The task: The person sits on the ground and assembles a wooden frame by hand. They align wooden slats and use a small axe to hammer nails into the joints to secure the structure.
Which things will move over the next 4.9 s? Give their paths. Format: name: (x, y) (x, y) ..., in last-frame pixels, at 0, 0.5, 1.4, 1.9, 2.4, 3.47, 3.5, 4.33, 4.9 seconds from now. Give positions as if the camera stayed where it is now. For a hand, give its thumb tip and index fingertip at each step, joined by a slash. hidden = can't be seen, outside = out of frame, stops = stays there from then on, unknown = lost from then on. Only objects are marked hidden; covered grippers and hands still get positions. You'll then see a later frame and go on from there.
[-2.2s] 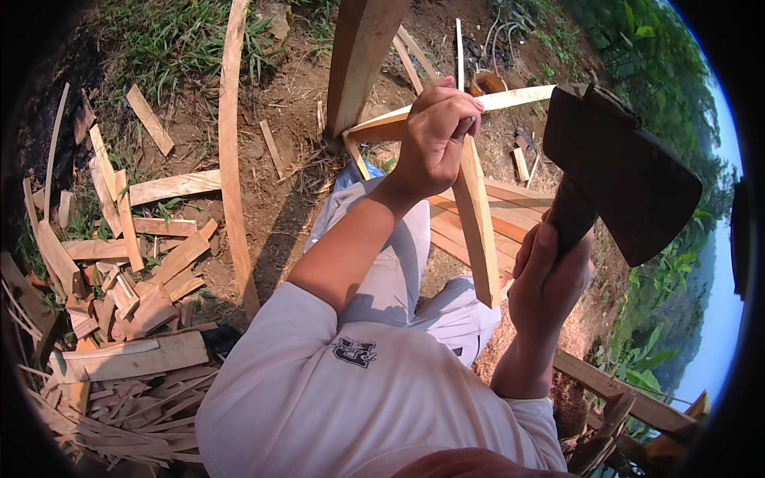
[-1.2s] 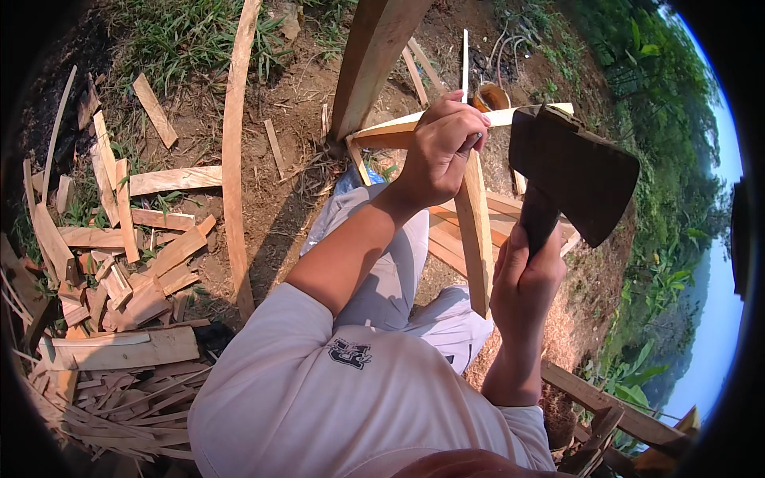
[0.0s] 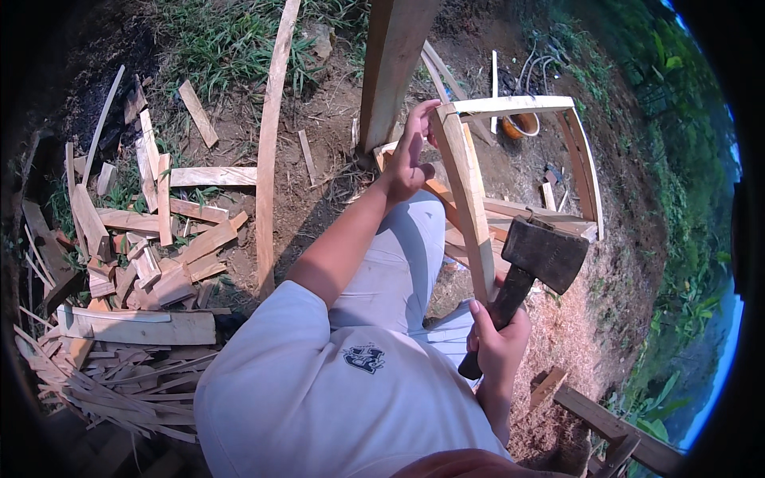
small axe with dark handle: (528, 275) (536, 284) (553, 278) (553, 275) (545, 280) (547, 276) (547, 275) (541, 279) (549, 279)
short reddish wooden beam: (433, 191) (433, 207) (447, 163) (399, 147) (394, 115) (403, 121) (403, 121) (413, 123) (422, 126)
left hand: (434, 164)/(442, 110) (430, 188)/(451, 178) (451, 185)/(457, 156) (413, 162)/(406, 145) (417, 130)/(409, 113) (417, 142)/(419, 118) (417, 143)/(419, 118) (426, 142)/(430, 116) (430, 142)/(430, 122)
right hand: (473, 305)/(485, 286) (478, 308)/(493, 283) (498, 298)/(513, 277) (492, 297)/(505, 274) (483, 299)/(497, 276) (486, 294)/(501, 272) (485, 294)/(500, 272) (482, 299)/(495, 277) (489, 295)/(501, 276)

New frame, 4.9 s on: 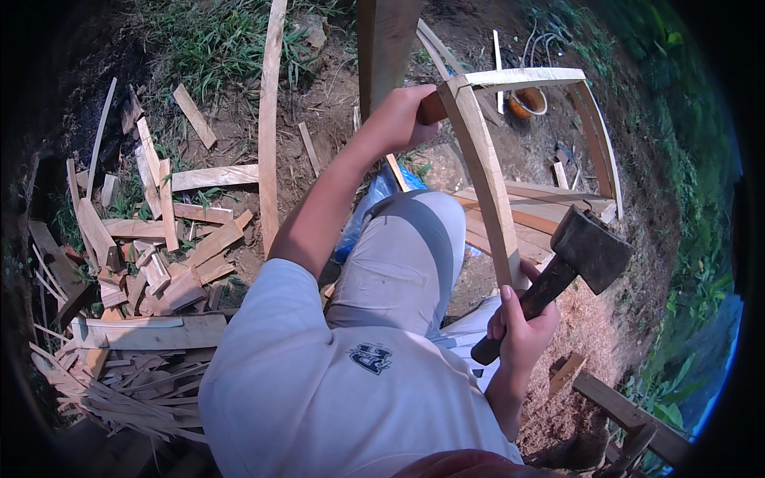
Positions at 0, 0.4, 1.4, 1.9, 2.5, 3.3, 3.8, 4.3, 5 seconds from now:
small axe with dark handle: (568, 269) (573, 276) (580, 286) (581, 290) (580, 290) (572, 258) (533, 121) (569, 128) (607, 113)
wooden chair frame: (520, 182) (523, 178) (521, 175) (523, 177) (523, 176) (537, 175) (524, 190) (521, 183) (521, 183)
short reddish wooden beam: (428, 110) (433, 118) (406, 120) (406, 121) (412, 119) stops
left hand: (437, 126)/(436, 105) (450, 132)/(442, 104) (461, 125)/(462, 85) (462, 130)/(461, 88) (450, 153)/(445, 123) (529, 217)/(510, 215) (519, 222)/(507, 221) (524, 223)/(510, 220) (531, 219)/(510, 218)
right hand: (506, 287)/(518, 266) (509, 292)/(521, 273) (513, 302)/(528, 287) (514, 302)/(528, 288) (513, 301)/(526, 286) (527, 291)/(538, 276) (539, 173)/(546, 163) (547, 161)/(553, 152) (566, 156)/(566, 148)

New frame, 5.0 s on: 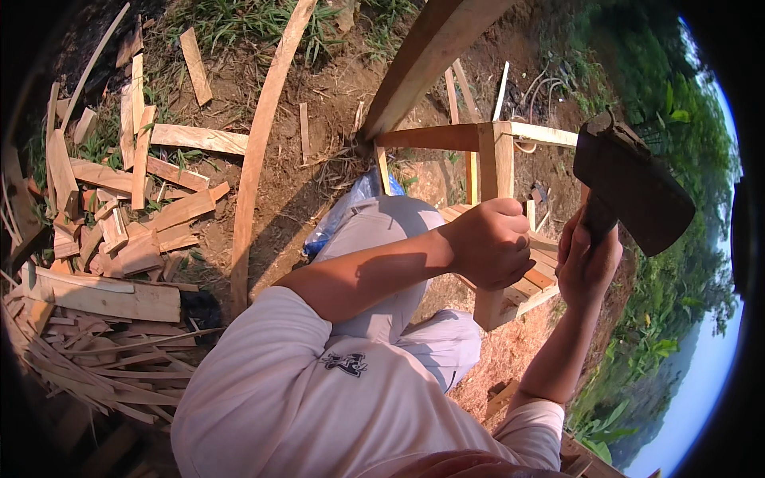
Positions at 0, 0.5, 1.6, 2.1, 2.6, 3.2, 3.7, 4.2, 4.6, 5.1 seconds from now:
small axe with dark handle: (619, 194) (569, 163) (614, 185) (578, 188) (633, 198) (577, 162) (646, 206) (559, 159) (581, 168) (649, 209)
right hand: (574, 219)/(573, 210) (559, 203)/(563, 194) (569, 210)/(567, 205) (559, 220)/(567, 212) (578, 213)/(574, 211) (557, 200)/(560, 190) (580, 212)/(574, 205) (561, 197)/(564, 195) (559, 203)/(566, 197) (587, 208)/(580, 205)

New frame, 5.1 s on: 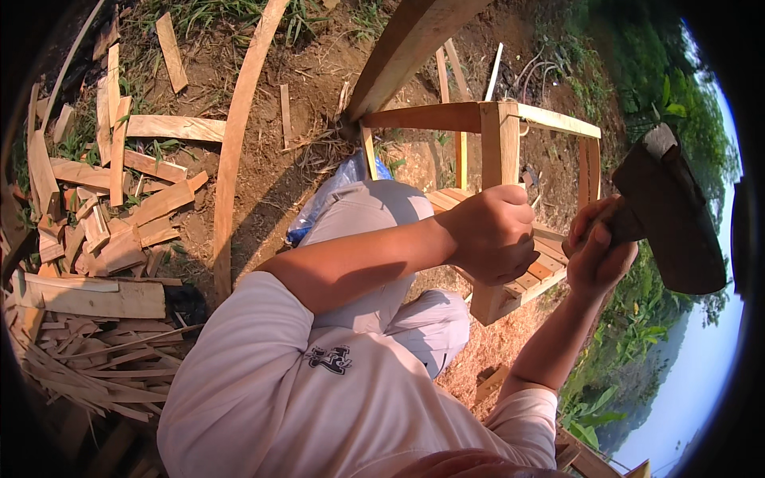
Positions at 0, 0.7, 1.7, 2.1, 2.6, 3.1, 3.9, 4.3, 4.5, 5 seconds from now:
small axe with dark handle: (655, 215) (671, 235) (584, 131) (567, 135) (612, 130) (565, 136) (580, 143) (591, 144) (584, 137) (608, 159)
right hand: (590, 209)/(581, 203) (597, 215)/(590, 197) (579, 168)/(564, 175) (584, 171)/(569, 187) (614, 172)/(592, 184) (589, 171)/(571, 186) (585, 181)/(566, 194) (593, 186)/(573, 192) (587, 177)/(570, 186) (578, 201)/(572, 191)

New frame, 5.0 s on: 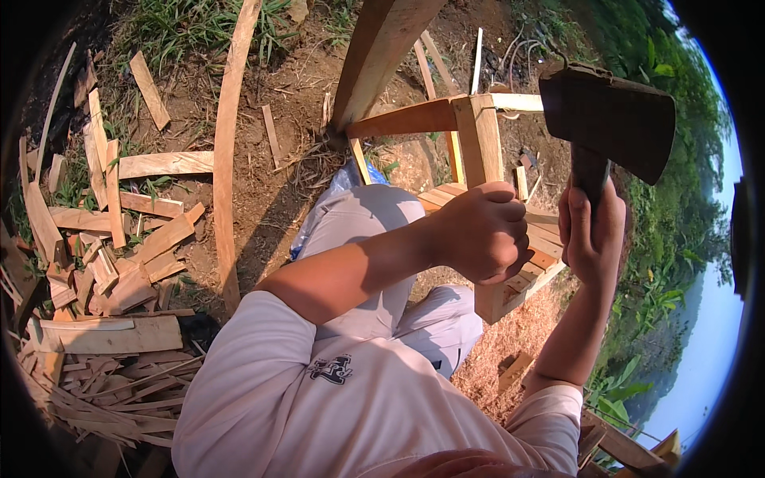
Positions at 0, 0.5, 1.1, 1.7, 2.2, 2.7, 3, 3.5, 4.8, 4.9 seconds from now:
small axe with dark handle: (600, 141) (557, 137) (648, 152) (640, 144) (657, 164) (597, 128) (502, 87) (510, 83) stops
short reddish wooden beam: (402, 119) (402, 119) (402, 119) (402, 119) (402, 119) (402, 119) (402, 119) (380, 128) stops
left hand: (515, 254)/(500, 251) (521, 252)/(501, 246) (520, 248)/(500, 246) (522, 249)/(501, 245) (523, 252)/(502, 245) (519, 248)/(502, 242) (506, 251)/(494, 247) (466, 141)/(462, 95) (470, 124)/(467, 95) (474, 124)/(469, 93)
right hand: (572, 189)/(565, 179) (556, 183)/(554, 178) (585, 184)/(574, 181) (595, 188)/(588, 171) (586, 187)/(584, 177) (522, 179)/(540, 157) (475, 161)/(499, 154) (470, 158)/(480, 133) (474, 151)/(485, 125) (473, 152)/(485, 124)

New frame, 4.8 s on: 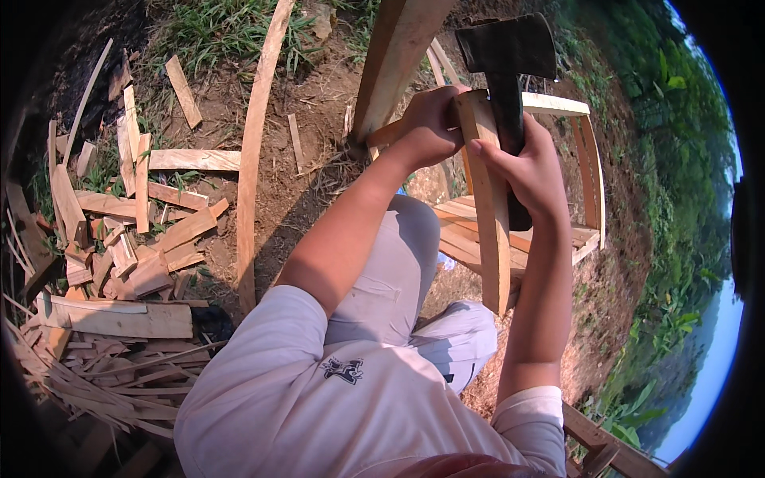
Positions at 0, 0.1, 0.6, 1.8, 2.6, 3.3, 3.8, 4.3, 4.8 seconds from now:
small axe with dark handle: (506, 81) (505, 80) (507, 79) (503, 85) (550, 106) (655, 126) (576, 110) (548, 100) (611, 97)
wooden chair frame: (500, 203) (501, 204) (503, 202) (521, 206) (515, 194) (517, 194) (517, 195) (516, 193) (511, 191)
short reddish wooden beam: (394, 131) (394, 131) (395, 129) (415, 122) stops
left hand: (476, 126)/(472, 100) (479, 126)/(473, 98) (476, 126)/(473, 94) (505, 264)/(503, 237) (510, 244)/(504, 236) (508, 241)/(497, 235) stops
right hand: (475, 144)/(486, 123) (475, 146)/(486, 123) (475, 145)/(487, 119) (469, 142)/(482, 128) (539, 164)/(544, 162) (608, 163)/(594, 162) (558, 163)/(561, 160) (551, 154)/(550, 153) (586, 152)/(578, 155)

